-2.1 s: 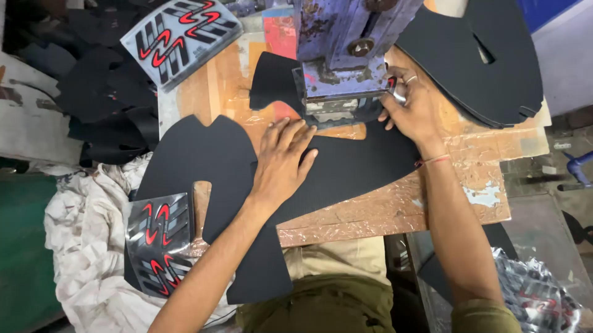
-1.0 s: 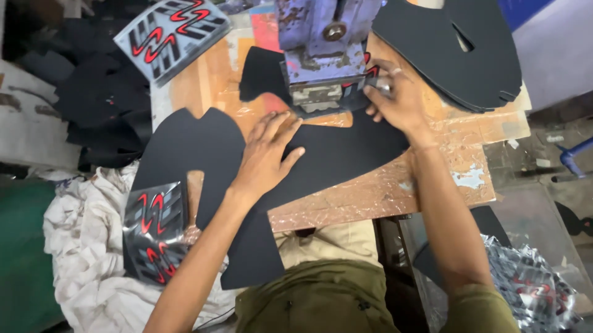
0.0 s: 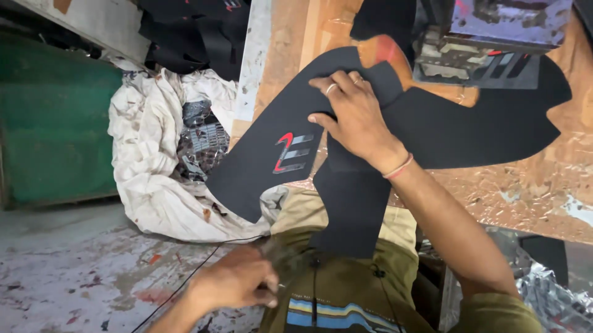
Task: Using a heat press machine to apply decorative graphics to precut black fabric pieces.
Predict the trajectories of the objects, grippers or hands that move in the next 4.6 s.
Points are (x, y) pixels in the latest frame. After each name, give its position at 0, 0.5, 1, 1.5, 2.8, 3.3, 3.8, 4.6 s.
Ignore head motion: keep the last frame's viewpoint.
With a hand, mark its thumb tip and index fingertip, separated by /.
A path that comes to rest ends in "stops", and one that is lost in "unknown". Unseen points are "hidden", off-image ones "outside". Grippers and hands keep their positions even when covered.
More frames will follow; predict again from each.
black fabric shoe upper: (320, 106) (335, 102) (242, 122) outside hidden hidden hidden hidden
black fabric shoe upper: (477, 125) (477, 125) (477, 125) (477, 125) (335, 98) (319, 111) (332, 116) (340, 84)
black fabric shoe upper: outside outside outside outside outside (437, 206) (442, 190) (420, 135)
clear graphic transfer sheet: (363, 177) (489, 187) (584, 146) (560, 167) outside stops
clear graphic transfer sheet: (482, 65) (482, 65) (482, 65) (482, 65) (262, 98) (249, 129) stops
left hand: (273, 303)/(266, 295) (304, 130)/(276, 77) (168, 135)/(172, 122) (215, 65)/(210, 37) (245, 113)/(217, 121) (245, 123)/(214, 87) (338, 104)/(328, 44) (387, 88)/(371, 33)
right hand: (313, 119)/(313, 83) (538, 184)/(540, 165) (574, 162)/outside (560, 195)/(556, 196) outside (451, 245)/(444, 230) (434, 228)/(428, 210) (429, 128)/(456, 90)

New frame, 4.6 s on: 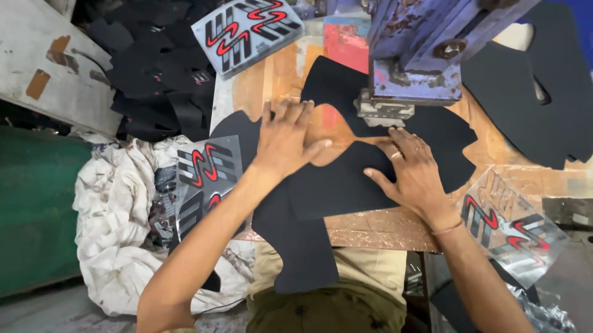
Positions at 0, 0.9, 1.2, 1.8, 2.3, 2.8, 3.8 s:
black fabric shoe upper: (361, 180) (384, 173) (389, 176) (388, 176) stops
clear graphic transfer sheet: (508, 227) (494, 164) (388, 115) (392, 118) stops
left hand: (328, 144)/(308, 103) (353, 163)/(353, 130) (352, 161)/(349, 130) (351, 161)/(350, 126) (341, 136)/(335, 103) (344, 155)/(348, 127) (335, 156)/(338, 126)
right hand: (367, 174)/(381, 141) (540, 193)/(551, 183) (423, 111)/(430, 94) (431, 111)/(436, 86) (432, 111)/(439, 88) (431, 109)/(437, 86) (429, 113)/(440, 92)

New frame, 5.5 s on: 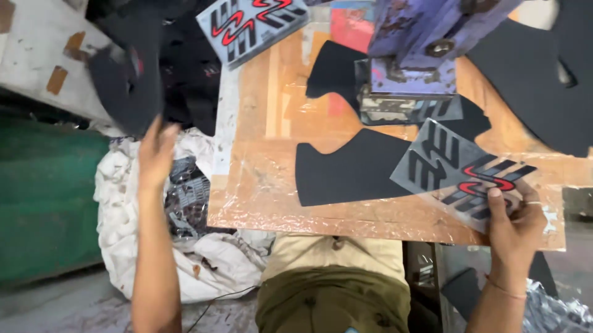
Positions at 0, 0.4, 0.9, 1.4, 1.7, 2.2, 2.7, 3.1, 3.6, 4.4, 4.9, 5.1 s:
black fabric shoe upper: (375, 166) (375, 166) (375, 166) (375, 166) (375, 166) (381, 159) (382, 150) (273, 148) (211, 161) stops
black fabric shoe upper: (551, 93) (551, 93) (551, 93) (551, 93) (551, 93) (551, 93) (573, 51) (534, 171) (381, 186) (369, 153) (393, 154) (391, 155)
clear graphic transfer sheet: (408, 106) (408, 106) (408, 106) (408, 106) (408, 106) (408, 106) (346, 94) (210, 155) hidden hidden hidden hidden
clear graphic transfer sheet: (461, 174) outside outside hidden hidden hidden hidden hidden hidden hidden hidden hidden
clear graphic transfer sheet: (252, 19) (272, 21) (303, 25) (353, 32) (373, 182) (514, 204) (514, 204) (514, 204) (514, 204) (514, 204) (535, 228) (513, 227)
left hand: (170, 133)/(158, 120) (356, 47)/(350, 23) unknown
right hand: (495, 192)/(506, 184) outside (416, 224)/(423, 196) (433, 204)/(433, 189) (412, 199)/(407, 174) (528, 134)/outside outside (488, 242)/(489, 234) (358, 243)/(367, 209) (374, 151)/(386, 115) (582, 237)/(590, 247) outside

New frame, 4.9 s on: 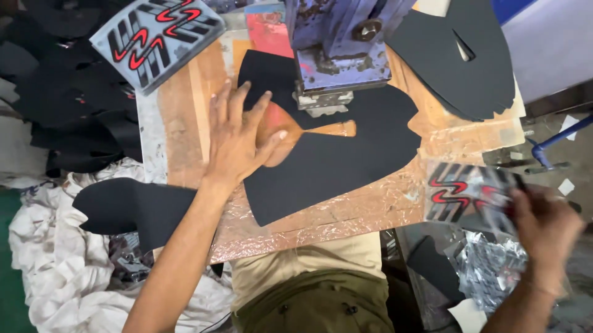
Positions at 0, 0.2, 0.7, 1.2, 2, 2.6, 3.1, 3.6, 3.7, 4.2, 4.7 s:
black fabric shoe upper: (144, 208) (144, 208) (144, 208) (144, 208) (144, 208) (144, 208) (144, 208) (162, 199) (161, 193) (165, 190) (208, 310)
black fabric shoe upper: (338, 159) (337, 160) (337, 162) (335, 156) (344, 152) (347, 152) (357, 159) stops
clear graphic transfer sheet: (473, 196) (456, 205) (304, 110) (289, 94) (283, 100) (284, 96) (288, 94) stops
left hand: (284, 134)/(270, 95) (299, 155)/(294, 111) (301, 163)/(299, 125) (298, 162)/(294, 115) (299, 163)/(292, 115) (301, 163)/(295, 116) (245, 110)/(240, 93) (113, 238)/(138, 221) (145, 232)/(169, 218) (127, 218)/(134, 216) (213, 277)/(177, 265)
right hand: (509, 196)/(516, 201) (523, 189)/(528, 176) (355, 94)/(356, 71) (347, 75)/(350, 61) (346, 74)/(352, 65) (346, 73)/(347, 69) (230, 261)/(222, 238) (207, 256)/(207, 234) (207, 250)/(208, 228) (225, 253)/(226, 235) outside

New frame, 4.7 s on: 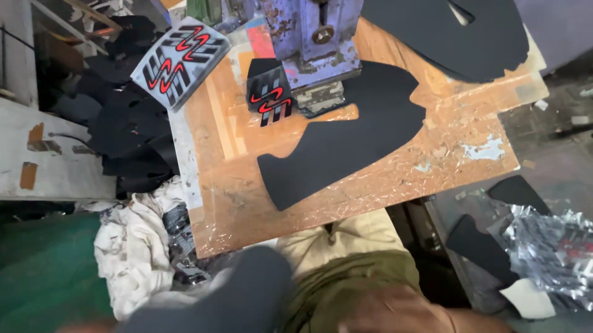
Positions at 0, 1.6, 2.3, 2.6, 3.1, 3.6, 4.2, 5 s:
black fabric shoe upper: (232, 296) (79, 146) hidden hidden hidden hidden hidden hidden
black fabric shoe upper: (347, 143) (347, 143) (347, 143) (347, 143) (351, 143) (253, 168) (234, 171) (223, 163)
black fabric shoe upper: (463, 39) (463, 39) (463, 39) (463, 39) (463, 39) (468, 19) (373, 203) (328, 154)
clear graphic transfer sheet: (289, 97) (289, 97) (289, 97) (289, 97) (287, 117) (214, 240) (210, 254) (204, 244)
clear graphic transfer sheet: (180, 61) (180, 61) (343, 175) (460, 156) stops
left hand: (219, 259)/(192, 251) (117, 199)/(107, 195) (332, 225)/(349, 210) (282, 93)/(267, 65) (292, 76)/(295, 58) (190, 232)/(181, 237) (183, 247)/(167, 252) (297, 133)/(273, 102)
right hand: (371, 330)/(359, 321) (535, 196)/(541, 189) (407, 161)/(387, 156) unknown

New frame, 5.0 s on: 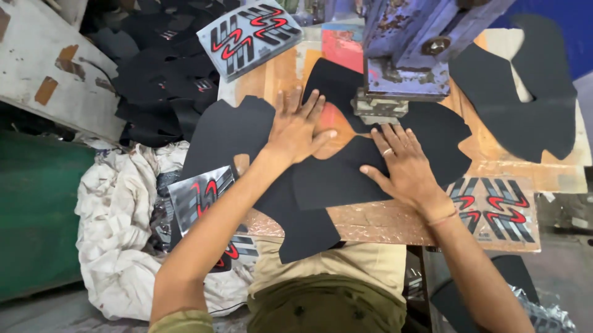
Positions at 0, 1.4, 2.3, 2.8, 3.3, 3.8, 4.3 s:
black fabric shoe upper: (243, 137) (243, 137) (243, 137) (243, 137) (243, 137) (243, 137) (310, 198)
black fabric shoe upper: (357, 166) (422, 129) (386, 166) (392, 165) (392, 164) (400, 173) (400, 173)
clear graphic transfer sheet: (211, 217) (211, 217) (211, 217) (211, 217) (211, 217) (211, 217) (252, 219)
clear graphic transfer sheet: (486, 211) (354, 161) (342, 106) (343, 104) (340, 105) stops
left hand: (333, 136)/(321, 99) (351, 161)/(355, 124) (349, 155)/(344, 123) (350, 157)/(346, 124) (349, 156)/(346, 123) (239, 174)/(212, 153) (260, 191)/(249, 165)
right hand: (364, 169)/(376, 131) (397, 162)/(391, 146) (395, 98)/(401, 85) (392, 98)/(400, 82) (392, 97)/(396, 84) (442, 168)/(445, 160) (297, 176)/(295, 153)

